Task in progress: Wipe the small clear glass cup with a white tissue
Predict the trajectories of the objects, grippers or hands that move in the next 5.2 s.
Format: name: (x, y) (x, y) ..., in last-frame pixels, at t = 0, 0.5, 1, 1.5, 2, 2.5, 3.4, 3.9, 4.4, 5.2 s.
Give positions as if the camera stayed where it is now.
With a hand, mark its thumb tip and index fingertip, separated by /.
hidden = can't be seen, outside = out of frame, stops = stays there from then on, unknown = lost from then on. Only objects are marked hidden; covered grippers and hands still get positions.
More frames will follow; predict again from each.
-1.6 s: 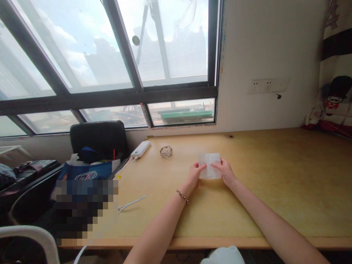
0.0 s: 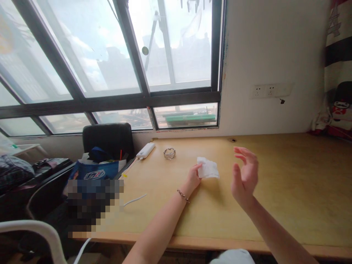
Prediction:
white tissue: (208, 169) (215, 171) (215, 173) (217, 165) (215, 167) (213, 171) (216, 172) (215, 177) (211, 187) (212, 181)
small clear glass cup: (170, 153) (170, 153) (169, 154) (205, 160) (207, 162) (209, 168) (206, 165) (212, 168) stops
left hand: (203, 165)/(205, 163) (198, 162)/(200, 162) (176, 159)/(173, 156) (207, 169)/(210, 165) (210, 175)/(211, 169) (214, 179)/(206, 159) (212, 174)/(206, 160) (216, 179)/(211, 161) (205, 165)/(209, 173) (213, 173)/(214, 171)
right hand: (227, 161)/(230, 151) (218, 167)/(218, 166) (219, 167)/(218, 167) (224, 163)/(219, 163) (214, 169)/(212, 168) (215, 172)/(215, 176) (223, 163)/(216, 166) (219, 167)/(217, 172) (212, 174)/(212, 177) (217, 172)/(216, 166)

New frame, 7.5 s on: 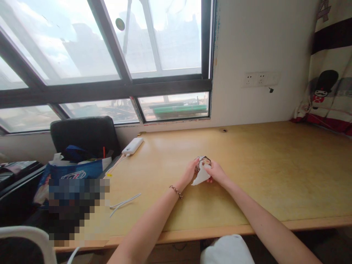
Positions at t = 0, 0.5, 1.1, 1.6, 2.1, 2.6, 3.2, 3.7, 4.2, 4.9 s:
white tissue: (201, 175) (205, 179) (205, 170) (210, 164) (204, 161) (182, 151) (205, 159) (201, 163) (200, 158) (200, 159)
small clear glass cup: (204, 164) (202, 169) (208, 158) (214, 157) (210, 159) (208, 158) (209, 159) (205, 162) stops
left hand: (200, 159)/(209, 166) (201, 160)/(202, 170) (199, 158)/(202, 165) (212, 168)/(210, 175) (204, 161)/(203, 172) (184, 154)/(187, 154) (204, 165)/(207, 158) (205, 169)/(202, 171) (208, 168)/(209, 159) (209, 168)/(206, 168)
right hand: (203, 167)/(203, 162) (205, 166)/(207, 156) (211, 160)/(209, 161) (213, 162)/(216, 158) (208, 163)/(208, 162) (210, 159)/(208, 160) (210, 160)/(208, 157) (209, 159)/(207, 162) (209, 159)/(205, 159) (214, 158)/(210, 161)

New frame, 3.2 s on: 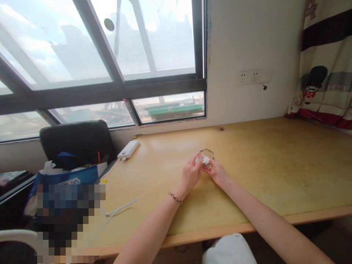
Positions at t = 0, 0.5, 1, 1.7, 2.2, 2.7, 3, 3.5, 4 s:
white tissue: (202, 159) (199, 164) (198, 159) (197, 159) (197, 158) (199, 160) (198, 159) (195, 156) hidden
left hand: (201, 166)/(204, 158) (203, 169)/(201, 172) (206, 168)/(206, 159) (206, 168)/(204, 168) (207, 168)/(205, 159) (208, 165)/(212, 166) (205, 164)/(208, 168) (208, 167)/(206, 156) unknown

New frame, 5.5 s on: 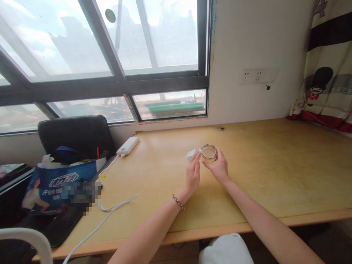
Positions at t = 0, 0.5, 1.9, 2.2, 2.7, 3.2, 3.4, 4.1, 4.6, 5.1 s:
small clear glass cup: (209, 153) (201, 159) (211, 153) (211, 153) (208, 155) (202, 163) (200, 161) (204, 158) (208, 155) (204, 157)
left hand: (199, 161)/(202, 153) (192, 155)/(198, 150) (201, 160)/(204, 153) (205, 167)/(210, 156) (202, 165)/(207, 154) (200, 164)/(206, 154) (194, 156)/(199, 151) (197, 160)/(202, 151) (199, 165)/(206, 158) (203, 168)/(210, 160)
right hand: (204, 161)/(214, 147) (200, 169)/(204, 151) (206, 158)/(215, 146) (207, 157)/(215, 147) (204, 162)/(212, 148) (199, 171)/(202, 154) (199, 170)/(203, 152) (200, 166)/(207, 150) (204, 161)/(213, 148) (202, 166)/(206, 151)

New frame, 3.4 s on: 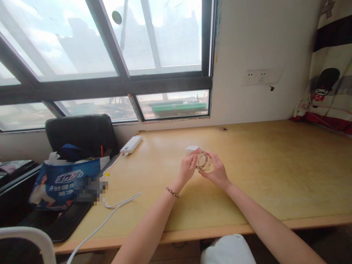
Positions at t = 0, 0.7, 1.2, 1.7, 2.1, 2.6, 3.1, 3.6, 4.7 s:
white tissue: (193, 149) (194, 151) (198, 156) (202, 156) (192, 150) (200, 157) (200, 152) (200, 151) (202, 158)
small clear glass cup: (203, 161) (207, 158) (211, 155) (207, 157) (202, 163) (207, 158) (207, 156) (209, 155) (216, 153)
left hand: (197, 156)/(202, 151) (200, 160)/(205, 151) (203, 165)/(209, 158) (206, 168)/(213, 160) (198, 158)/(203, 152) (204, 158)/(207, 158) (206, 160)/(207, 153) (204, 158)/(205, 151) (217, 173)/(213, 155)
right hand: (202, 170)/(206, 153) (203, 166)/(211, 150) (206, 161)/(216, 148) (205, 166)/(209, 151) (201, 171)/(204, 154) (207, 165)/(209, 150) (205, 164)/(210, 147) (208, 161)/(211, 149) (212, 157)/(219, 144)

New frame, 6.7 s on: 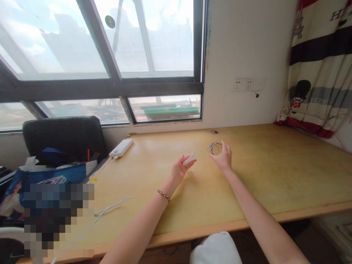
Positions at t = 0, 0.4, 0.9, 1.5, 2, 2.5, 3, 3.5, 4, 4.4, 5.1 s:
white tissue: (190, 159) (191, 157) (193, 159) (193, 159) (196, 162) (201, 162) (197, 160) (201, 162) (198, 160) (196, 164) (198, 163)
small clear glass cup: (215, 150) (239, 139) (241, 141) stops
left hand: (185, 156)/(191, 157) (190, 159)/(193, 157) (190, 159)/(193, 158) (189, 159)/(193, 158) (190, 160)/(194, 159) (202, 171)/(199, 161) (190, 160)/(192, 160) (199, 172)/(197, 158) (191, 162)/(191, 161) (195, 165)/(196, 162) (190, 163)/(191, 161)
right hand: (211, 153)/(222, 140) (238, 144)/(244, 130) (239, 144)/(246, 132) (227, 142)/(229, 134) (198, 164)/(196, 163) (205, 158)/(203, 160) (206, 158)/(203, 159) (206, 158)/(204, 157) (205, 159)/(204, 158) (202, 163)/(199, 160) (208, 161)/(207, 160)

